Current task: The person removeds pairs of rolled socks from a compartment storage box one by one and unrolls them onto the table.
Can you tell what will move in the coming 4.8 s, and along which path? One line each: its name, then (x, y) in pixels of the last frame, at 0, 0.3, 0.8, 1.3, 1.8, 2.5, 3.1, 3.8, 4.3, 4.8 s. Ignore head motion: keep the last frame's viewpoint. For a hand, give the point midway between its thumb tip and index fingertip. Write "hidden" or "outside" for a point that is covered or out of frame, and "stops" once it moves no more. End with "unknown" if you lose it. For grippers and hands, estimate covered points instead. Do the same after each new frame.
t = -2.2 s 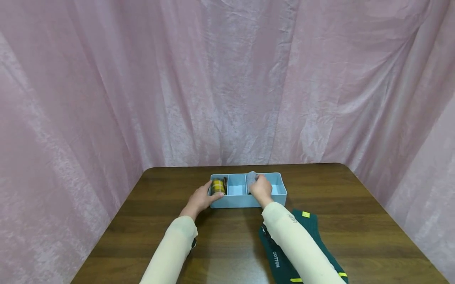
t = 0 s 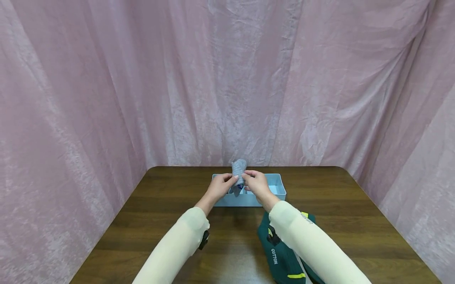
grey sock with blue trim: (239, 174) (236, 177) (238, 191) (239, 199) (235, 210) (235, 229) (234, 241) (234, 250) stops
left hand: (236, 176) (233, 179) (234, 190) (234, 195) (230, 210) (229, 229) (226, 244) (223, 241) (219, 251) (222, 258)
right hand: (241, 172) (239, 178) (239, 185) (242, 197) (239, 206) (236, 228) (237, 239) stops

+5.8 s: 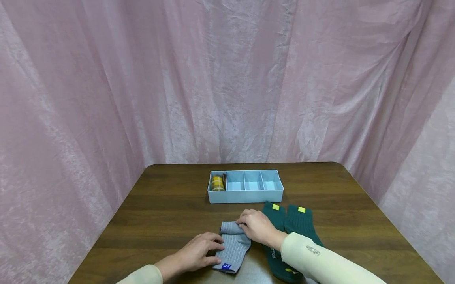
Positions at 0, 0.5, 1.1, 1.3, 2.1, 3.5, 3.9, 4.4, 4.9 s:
grey sock with blue trim: (233, 247) (234, 244) (234, 241) (234, 240) (234, 241) (234, 238) (231, 237) (223, 234) (221, 232)
right hand: (235, 224) (239, 220) (237, 217) (238, 215) (239, 212) (239, 211) (240, 211) (242, 213) (236, 211)

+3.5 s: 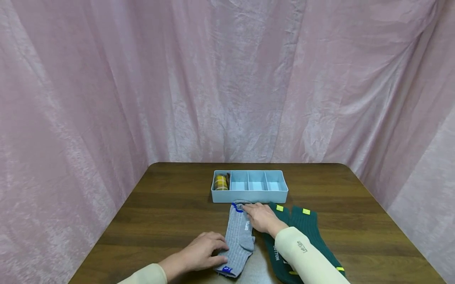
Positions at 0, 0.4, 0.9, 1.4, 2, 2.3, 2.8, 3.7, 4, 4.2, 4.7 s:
grey sock with blue trim: (237, 239) (234, 238) (226, 234) (224, 232) (221, 230) (218, 230) (217, 228) (218, 231) (219, 232) (221, 232) (225, 233)
left hand: (226, 256) (219, 253) (204, 243) (204, 241) (197, 240) (193, 237) (191, 228) (198, 222) (202, 218) (205, 217) (214, 224)
right hand: (243, 211) (244, 211) (246, 213) (240, 212) (241, 219) (242, 223) (243, 231) (237, 239) (237, 246) stops

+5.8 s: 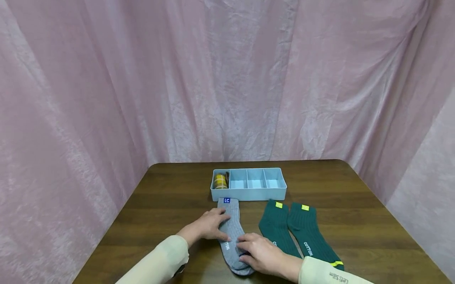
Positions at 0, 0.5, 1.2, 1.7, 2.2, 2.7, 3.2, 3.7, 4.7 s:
grey sock with blue trim: (232, 233) (242, 233) (247, 233) (246, 233) (245, 233) (245, 233) (245, 233) (246, 232) (241, 231)
left hand: (229, 226) (238, 227) (244, 227) (241, 221) (229, 219) stops
right hand: (236, 253) (240, 261) (244, 262) (248, 246) (259, 224) (256, 227) (256, 227) (255, 228) (251, 225)

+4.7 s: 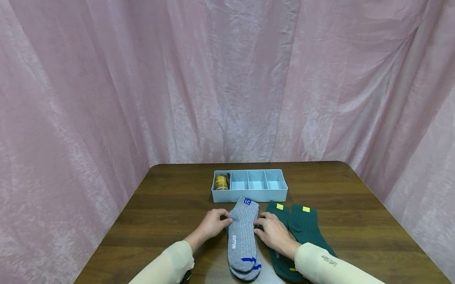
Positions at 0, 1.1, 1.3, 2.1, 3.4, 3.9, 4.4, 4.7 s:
grey sock with blue trim: (242, 233) (236, 232) (232, 231) (211, 233) (220, 239) stops
left hand: (229, 220) (221, 222) (217, 221) (197, 221) (222, 236) (223, 236) (216, 204) (216, 185)
right hand: (252, 226) (250, 229) (250, 229) (250, 229) (252, 230) (252, 229) (257, 206) (267, 189)

